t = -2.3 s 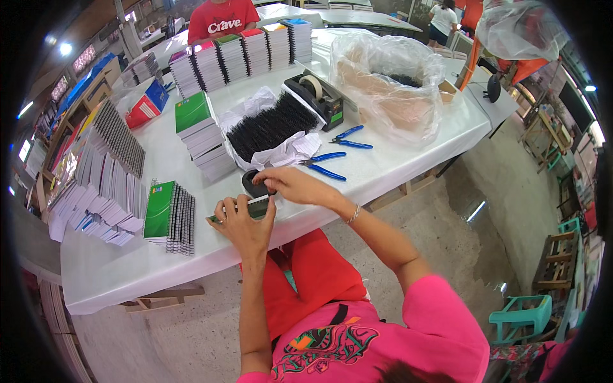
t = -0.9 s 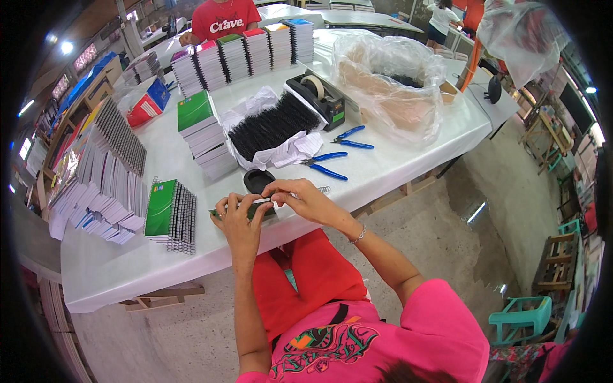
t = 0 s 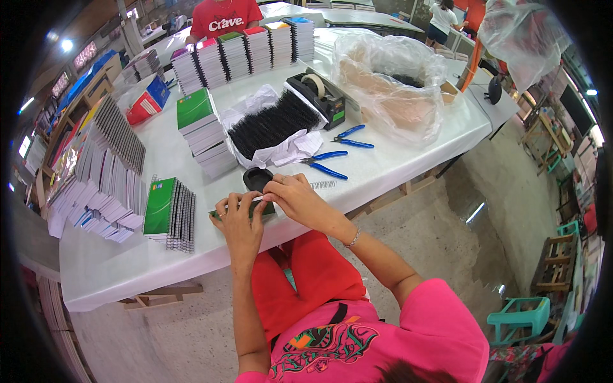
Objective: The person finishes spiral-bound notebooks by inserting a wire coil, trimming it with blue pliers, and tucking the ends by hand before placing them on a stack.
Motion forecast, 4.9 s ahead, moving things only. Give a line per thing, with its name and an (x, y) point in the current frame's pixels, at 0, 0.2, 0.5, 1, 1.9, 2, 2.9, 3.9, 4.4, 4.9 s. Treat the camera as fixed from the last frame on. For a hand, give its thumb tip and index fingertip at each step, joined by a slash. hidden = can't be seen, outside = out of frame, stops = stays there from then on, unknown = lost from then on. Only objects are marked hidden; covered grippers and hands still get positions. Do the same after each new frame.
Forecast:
black wire coil: (306, 189) (304, 186) (302, 185) (300, 188) (297, 189) (295, 191) (280, 206) (285, 219) (276, 222) (259, 219)
black rubber pad: (257, 179) (257, 179) (257, 179) (257, 179) (257, 179) (257, 179) (258, 186) (264, 199) (260, 206) (249, 201)
left hand: (261, 204)/(257, 197) (261, 204)/(257, 196) (260, 205)/(256, 193) (257, 204)/(253, 185) (247, 204)/(221, 194) (250, 208)/(223, 201) (236, 215)/(213, 206) (250, 220)/(212, 193) (251, 223)/(215, 193) (248, 224)/(218, 198)
right hand: (266, 201)/(267, 194) (266, 199)/(266, 196) (262, 201)/(263, 195) (262, 202)/(260, 193) (258, 203)/(261, 197) (261, 198)/(261, 196) (271, 205)/(271, 194) (277, 210)/(282, 204) (274, 210)/(273, 203) (263, 207)/(262, 202)

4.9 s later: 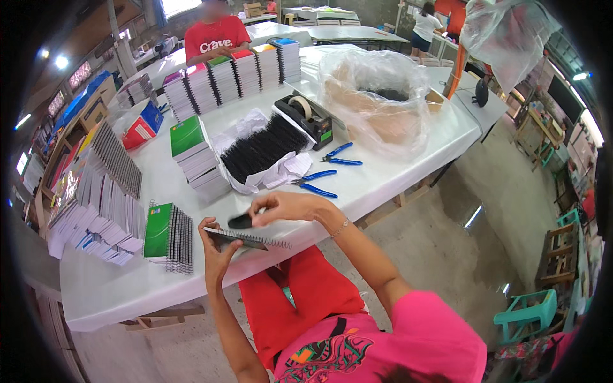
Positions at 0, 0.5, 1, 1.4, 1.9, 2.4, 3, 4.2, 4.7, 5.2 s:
green notebook: (236, 239) (236, 239) (240, 229) (244, 223) (247, 226) (246, 222) (249, 223) (253, 219) (251, 220) (249, 225)
black wire coil: (254, 238) (248, 235) (243, 219) (241, 216) (242, 216) (242, 213) (239, 214) (246, 214) (240, 216) (237, 220)
black rubber pad: (242, 221) (234, 217) (264, 196) stops
blue-handled pliers: (314, 183) (314, 183) (314, 183) (314, 183) (312, 181) (310, 183) (286, 209) (247, 247) (246, 249) (251, 259)
left hand: (243, 243)/(213, 219) (239, 240)/(213, 218) (231, 231)/(219, 221) (223, 231)/(219, 224) (225, 233)/(223, 229) (226, 231)/(221, 225) (236, 224)/(230, 219) (238, 231)/(238, 221) (236, 234)/(235, 222) (237, 239)/(235, 226)
right hand: (256, 227)/(255, 222) (246, 223)/(247, 222) (266, 218)/(262, 199) (305, 204)/(313, 183) (305, 195)/(317, 170) (307, 194)/(318, 173) (303, 202)/(287, 201) (261, 257)/(257, 227) (259, 257)/(254, 230) (262, 245)/(253, 265)

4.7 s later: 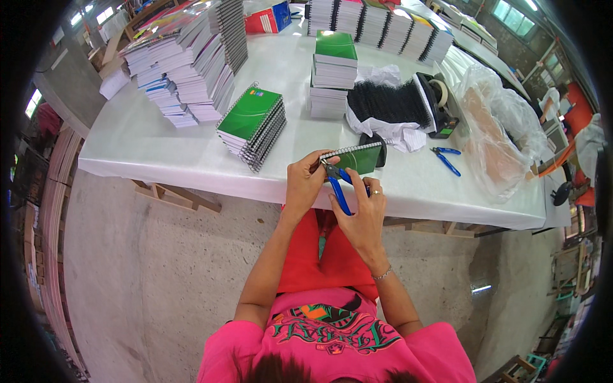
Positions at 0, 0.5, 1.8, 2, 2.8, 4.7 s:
green notebook: (353, 159) (350, 163) (250, 110) stops
green notebook: (336, 45) (336, 45) (336, 45) (336, 45) (336, 45) (334, 152)
black wire coil: (351, 149) (349, 151) (235, 97) stops
blue-handled pliers: (341, 183) (346, 195) (422, 161) (421, 161) (435, 160) (435, 160)
left hand: (326, 163)/(332, 151) (326, 167)/(332, 155) (226, 112)/(222, 116) (226, 113)/(223, 116) (232, 168)/(229, 163) (352, 158)/(342, 142)
right hand: (336, 197)/(351, 170) (357, 189)/(330, 201) (415, 163)/(428, 154) (415, 163)/(429, 154) (399, 84)/(396, 85) (352, 168)/(355, 145)

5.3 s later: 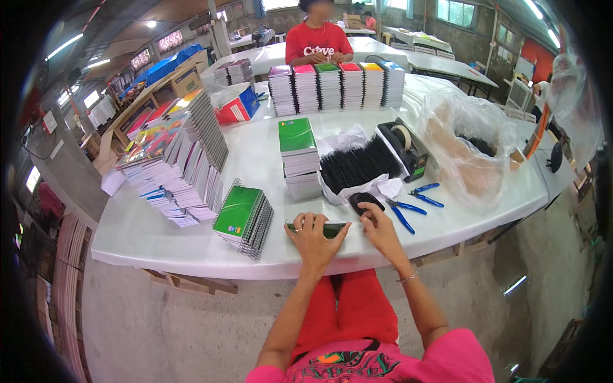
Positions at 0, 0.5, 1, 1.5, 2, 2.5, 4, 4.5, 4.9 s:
left hand: (347, 225)/(327, 222) (348, 227)/(329, 224) (347, 227)/(328, 223) (346, 227)/(328, 223) (346, 225)/(326, 222) (347, 227)/(333, 220) (334, 225)/(333, 216) (320, 223)/(303, 203) (321, 226)/(305, 217)
right hand: (368, 218)/(364, 203) (368, 158)/(368, 153) (368, 161)/(365, 149) (368, 154)/(367, 146) (363, 152)/(358, 144) (350, 223)/(345, 215) (343, 220)/(347, 214) (339, 222)/(343, 216) (382, 214)/(371, 202)

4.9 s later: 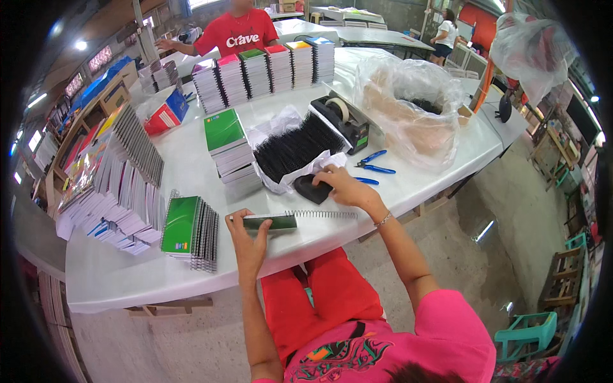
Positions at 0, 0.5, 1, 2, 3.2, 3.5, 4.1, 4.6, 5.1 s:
green notebook: (268, 222) (268, 223) (266, 230) (266, 229) (258, 228) stops
black wire coil: (321, 214) (318, 226) (317, 236) (300, 233) (309, 221) (310, 219) (307, 220) (303, 220) (301, 221)
black rubber pad: (313, 188) (304, 194) (301, 221) (315, 188) stops
right hand: (328, 193)/(314, 184) (304, 215)/(305, 201) (313, 219)/(312, 220) (307, 204)/(314, 190) (270, 223)/(272, 218) (268, 223)/(271, 219) (263, 224)/(266, 218) (261, 225)/(262, 216) (258, 225)/(258, 217)

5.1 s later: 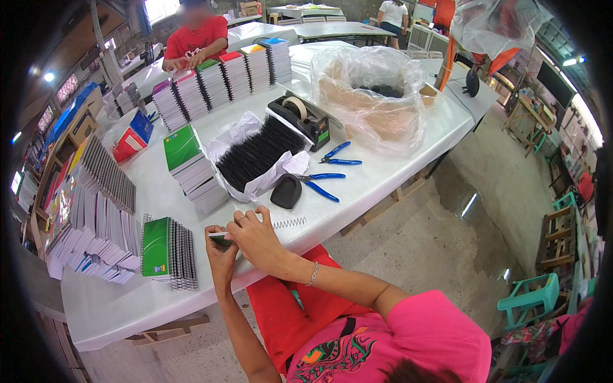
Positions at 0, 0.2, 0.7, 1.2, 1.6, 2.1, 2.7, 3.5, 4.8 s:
green notebook: (231, 238) (230, 237) (231, 237) (231, 237) (244, 235) (247, 232) (249, 232) (253, 231) (257, 231)
black wire coil: (273, 226) (272, 226) (271, 226) (269, 227) (268, 224) (266, 218) (258, 222) stops
left hand: (239, 239)/(222, 231) (239, 238)/(222, 232) (238, 238)/(222, 232) (238, 239)/(222, 231) (227, 236)/(223, 230) stops

